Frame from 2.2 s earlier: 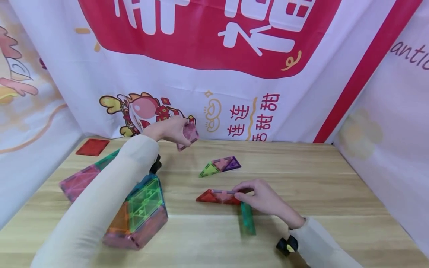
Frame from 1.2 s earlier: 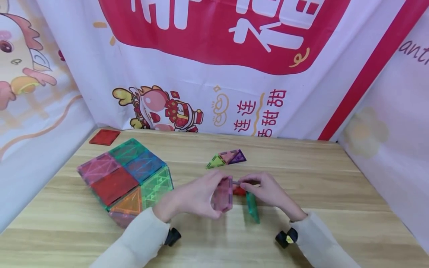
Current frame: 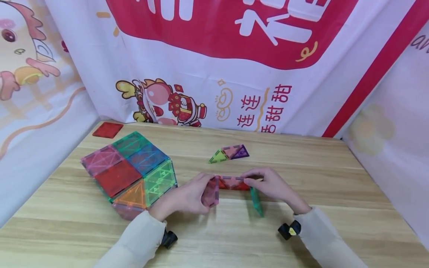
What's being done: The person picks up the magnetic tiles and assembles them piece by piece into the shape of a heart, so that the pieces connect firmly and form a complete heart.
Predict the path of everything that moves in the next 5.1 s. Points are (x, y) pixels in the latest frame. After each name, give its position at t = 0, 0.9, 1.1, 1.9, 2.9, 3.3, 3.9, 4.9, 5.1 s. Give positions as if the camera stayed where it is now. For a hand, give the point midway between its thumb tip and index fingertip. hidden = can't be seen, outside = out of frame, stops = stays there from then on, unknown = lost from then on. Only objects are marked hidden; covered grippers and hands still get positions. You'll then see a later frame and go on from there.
green, pink and purple tile trapezoid: (230, 153) (229, 153) (230, 155) (243, 190) (230, 217) (230, 211) (236, 210) stops
left hand: (210, 191) (210, 192) (210, 192) (211, 192) (212, 191) (211, 191) (213, 192) (164, 141) (135, 123)
right hand: (239, 179) (229, 150) (230, 151) (247, 188) (232, 215) (231, 210) (244, 192) stops

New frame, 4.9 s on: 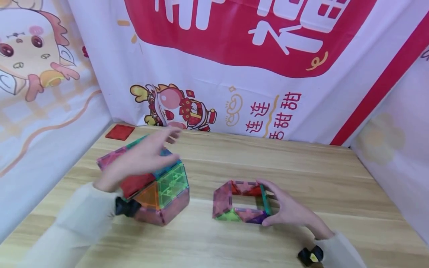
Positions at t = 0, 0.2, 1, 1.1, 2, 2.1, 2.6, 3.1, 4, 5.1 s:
red square magnetic tile: (120, 132) (120, 132) (122, 132) (122, 132) (112, 125) (109, 119) (129, 115) (190, 143) (251, 196) (256, 196)
left hand: (179, 143) (152, 126) (114, 128) (117, 131) (107, 125) (106, 119) (127, 116) (187, 143) (247, 195) (251, 196)

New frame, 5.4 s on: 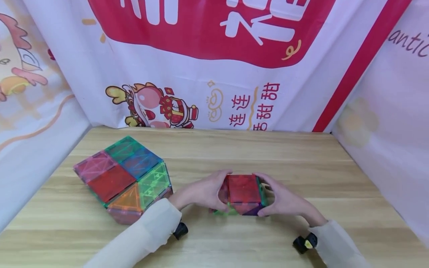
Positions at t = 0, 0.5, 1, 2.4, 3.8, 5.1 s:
green, pink and purple tile trapezoid: (243, 209) (262, 189) (277, 171) (280, 168) stops
red square magnetic tile: (243, 188) (262, 171) hidden hidden hidden hidden
green square magnetic tile: (263, 194) (288, 193) (300, 188) stops
large multicolored magnetic tile assembly: (124, 177) (124, 177) (124, 177) (124, 177) (146, 173) (158, 168)
left hand: (229, 189) (247, 174) (260, 168) (152, 136) (118, 148) unknown
right hand: (251, 192) (272, 178) (285, 168) (215, 152) (169, 164) (180, 176)

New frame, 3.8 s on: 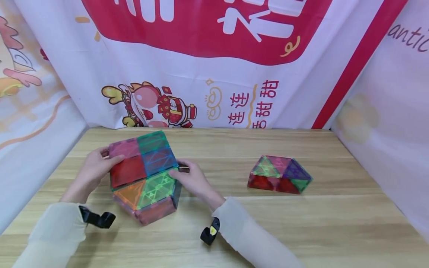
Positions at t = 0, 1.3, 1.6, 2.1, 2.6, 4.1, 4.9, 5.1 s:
green, pink and purple tile trapezoid: (280, 167) (280, 167) (280, 167) (280, 167) (278, 167) (257, 175) (249, 176) (249, 176)
green square magnetic tile: (301, 185) (301, 185) (301, 185) (301, 185) (301, 185) (259, 206) (247, 203) (247, 204)
large multicolored magnetic tile assembly: (145, 175) (157, 169) stops
right hand: (168, 164) (179, 177) (204, 164) (269, 134) (277, 155) (268, 181) (252, 158) (251, 161)

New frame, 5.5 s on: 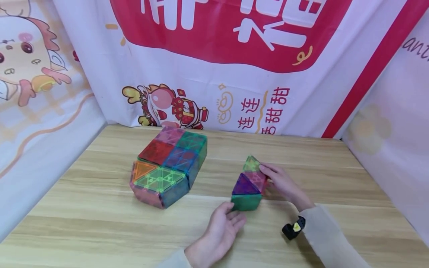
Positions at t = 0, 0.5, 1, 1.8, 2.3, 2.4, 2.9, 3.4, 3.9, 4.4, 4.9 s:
green, pink and purple tile trapezoid: (251, 177) (223, 162) (208, 158) (208, 157) (208, 157) (208, 157) (222, 151) (230, 144) (231, 143) (223, 137) (212, 138)
green square magnetic tile: (246, 203) (217, 185) (203, 180) (202, 180) (202, 180) (203, 180) (223, 173) (241, 159) (241, 158) hidden hidden
large multicolored magnetic tile assembly: (169, 166) (169, 166) (169, 166) (169, 166) (169, 166) (167, 164) (184, 168) (204, 171) (204, 172) (213, 170) (228, 170)
left hand: (230, 205) (200, 190) (188, 187) (173, 166) unknown
right hand: (256, 165) (231, 152) (214, 147) (225, 161) (213, 178) (212, 177) (232, 168) (245, 161) (237, 204) (249, 185) (263, 164)

